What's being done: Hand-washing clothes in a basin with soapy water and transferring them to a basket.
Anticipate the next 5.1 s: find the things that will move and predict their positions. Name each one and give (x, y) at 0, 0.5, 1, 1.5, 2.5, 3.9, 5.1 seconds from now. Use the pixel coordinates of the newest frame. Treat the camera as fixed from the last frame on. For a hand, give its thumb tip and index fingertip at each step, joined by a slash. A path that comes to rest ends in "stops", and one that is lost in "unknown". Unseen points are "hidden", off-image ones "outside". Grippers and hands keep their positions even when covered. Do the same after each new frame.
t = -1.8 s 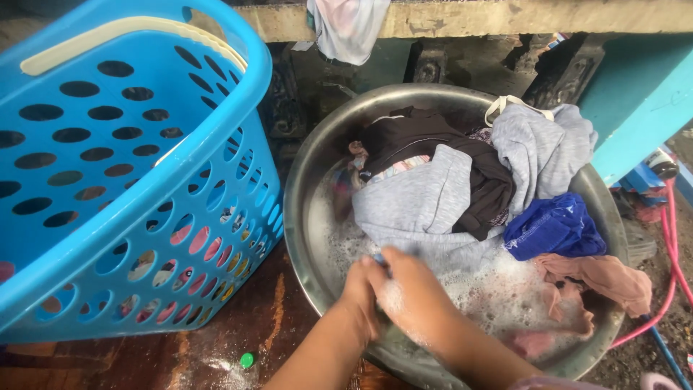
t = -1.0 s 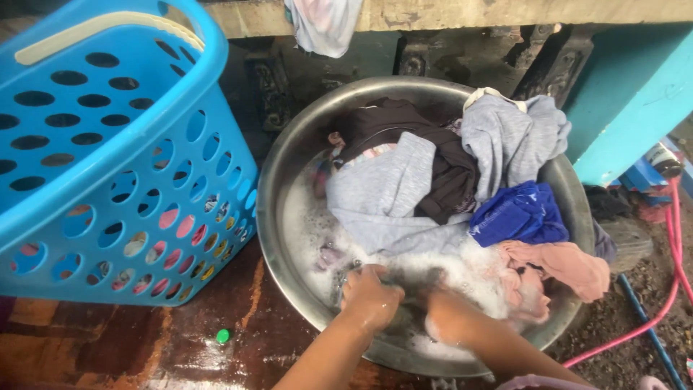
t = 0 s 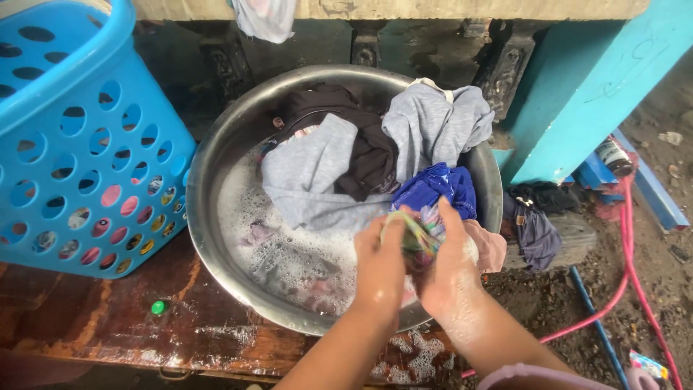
small multicolored cloth: (417, 231) (373, 234) (295, 237) (243, 152) hidden hidden hidden
light peach-pink garment: (486, 247) (486, 247) (486, 247) (486, 247) (486, 247) (486, 247) (403, 254)
left hand: (404, 223)/(400, 216) (354, 219)/(394, 228) (290, 240)/(321, 240) (185, 183)/(212, 172) (238, 203)/(264, 232) (357, 277)/(338, 255) (269, 230)/(277, 232)
right hand: (438, 207)/(410, 215) (336, 222)/(354, 221) (260, 223)/(268, 235) (221, 155)/(247, 141) (261, 264)/(260, 255) (391, 290)/(410, 268) (300, 246)/(301, 215)

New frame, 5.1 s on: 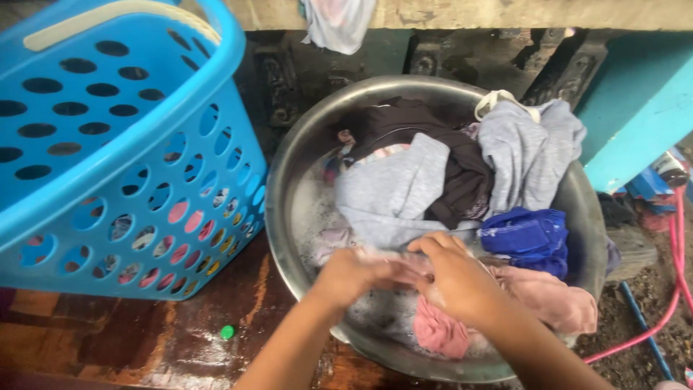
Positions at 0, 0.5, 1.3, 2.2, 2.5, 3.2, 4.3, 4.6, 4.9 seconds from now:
light peach-pink garment: (520, 290) (364, 256) (346, 254) (381, 275) (385, 284) (451, 223) (420, 271) (408, 287) (400, 287)
left hand: (394, 270)/(395, 269) (282, 213)/(283, 193) (302, 220)/(317, 226) (357, 299)/(357, 297) (368, 282)/(367, 269) (400, 239)/(408, 232) (345, 246)/(351, 227) (376, 313)/(366, 309) (376, 309)/(371, 307)
right hand: (417, 284)/(416, 249) (386, 294)/(400, 251) (356, 254)/(359, 212) (397, 286)/(392, 279) (406, 292)/(391, 269) (563, 143)/(541, 148) (470, 221)/(486, 226) (431, 274)/(437, 259) (408, 270)/(415, 263)

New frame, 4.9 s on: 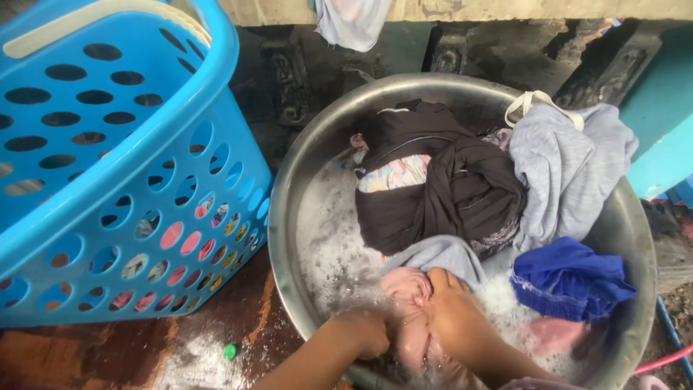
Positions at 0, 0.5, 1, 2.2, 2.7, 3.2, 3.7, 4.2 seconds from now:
light peach-pink garment: (412, 314) (412, 302) (438, 324) (437, 348) (404, 338) (391, 313) (490, 227) (561, 271)
left hand: (385, 345)/(380, 341) (386, 322)/(388, 320) (451, 372)/(429, 306) (427, 270)/(432, 285) (372, 367)/(372, 353) (407, 365)/(387, 319) (517, 373)/(488, 317) outside/(636, 254)
right hand: (421, 301)/(429, 293) (432, 299)/(441, 269) (469, 343)/(472, 331) (452, 293)/(471, 306) (409, 372)/(408, 340) (413, 337)/(401, 313) outside outside

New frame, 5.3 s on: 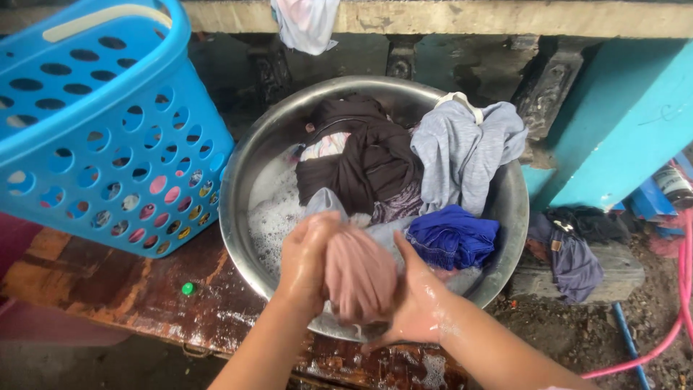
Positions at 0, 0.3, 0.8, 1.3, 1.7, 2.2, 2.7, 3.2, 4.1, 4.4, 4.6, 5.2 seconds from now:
light peach-pink garment: (357, 271) (342, 262) (339, 264) (293, 255) (230, 169) (126, 85) (157, 173) stops
dark rose-pink garment: (429, 270) (429, 270) (429, 270) (429, 270) (429, 270) (429, 270) (429, 270) (354, 280) (398, 270) (394, 274) (391, 271) (427, 197)
left hand: (338, 215)/(349, 223) (307, 212)/(322, 216) (320, 209)/(362, 218) (271, 223)/(310, 225) (111, 142)/(166, 123) (199, 172)/(230, 183) (295, 241)/(305, 252) (337, 308)/(360, 264) (383, 298)/(384, 275) (382, 300)/(382, 305) (385, 308)/(377, 308) (410, 281)/(403, 262)
right hand: (387, 227)/(336, 260) (370, 212)/(333, 230) (358, 224)/(362, 235) (271, 229)/(294, 186) (163, 161)/(203, 131) (35, 104)/(49, 18) (308, 241)/(325, 232) (349, 237)/(337, 250) (432, 287)/(453, 264) (410, 296)/(424, 283) (406, 296)/(420, 286) (475, 124)/(443, 129)

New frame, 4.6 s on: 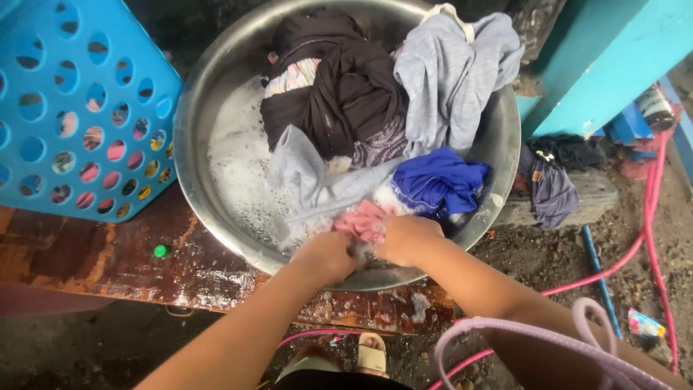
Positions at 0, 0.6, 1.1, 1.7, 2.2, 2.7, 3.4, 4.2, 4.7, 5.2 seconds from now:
dark rose-pink garment: (363, 223) (397, 141) (372, 204) (335, 196) (339, 207) (345, 202) (337, 228) (244, 140) outside (128, 139)
left hand: (358, 263)/(349, 262) (381, 237)/(373, 215) (365, 202)/(370, 160) (176, 141)/(276, 138) (243, 131)/(292, 140) (253, 159)/(270, 102) (320, 165)/(349, 199) (33, 98)/(119, 86) outside/(44, 137) outside/(39, 173)
right hand: (379, 249)/(394, 236) (455, 30)/(412, 42) (377, 208)/(368, 190) (347, 158)/(320, 151) (345, 193)/(309, 196) (353, 152)/(315, 151) (272, 164)/(275, 172) (168, 72)/(162, 112) outside outside

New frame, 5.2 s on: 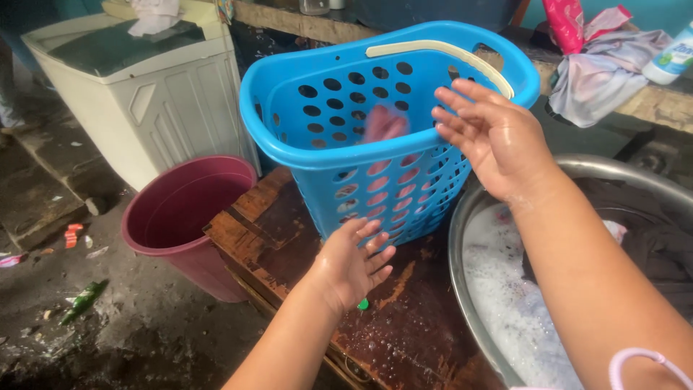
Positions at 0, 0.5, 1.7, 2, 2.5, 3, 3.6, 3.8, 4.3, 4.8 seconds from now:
left hand: (363, 220)/(378, 225) (422, 258)/(431, 264) outside outside outside outside outside outside (602, 369)/outside outside
right hand: (466, 109)/(459, 82) (541, 275)/(529, 265) outside outside outside outside outside outside (638, 378)/(648, 389) outside

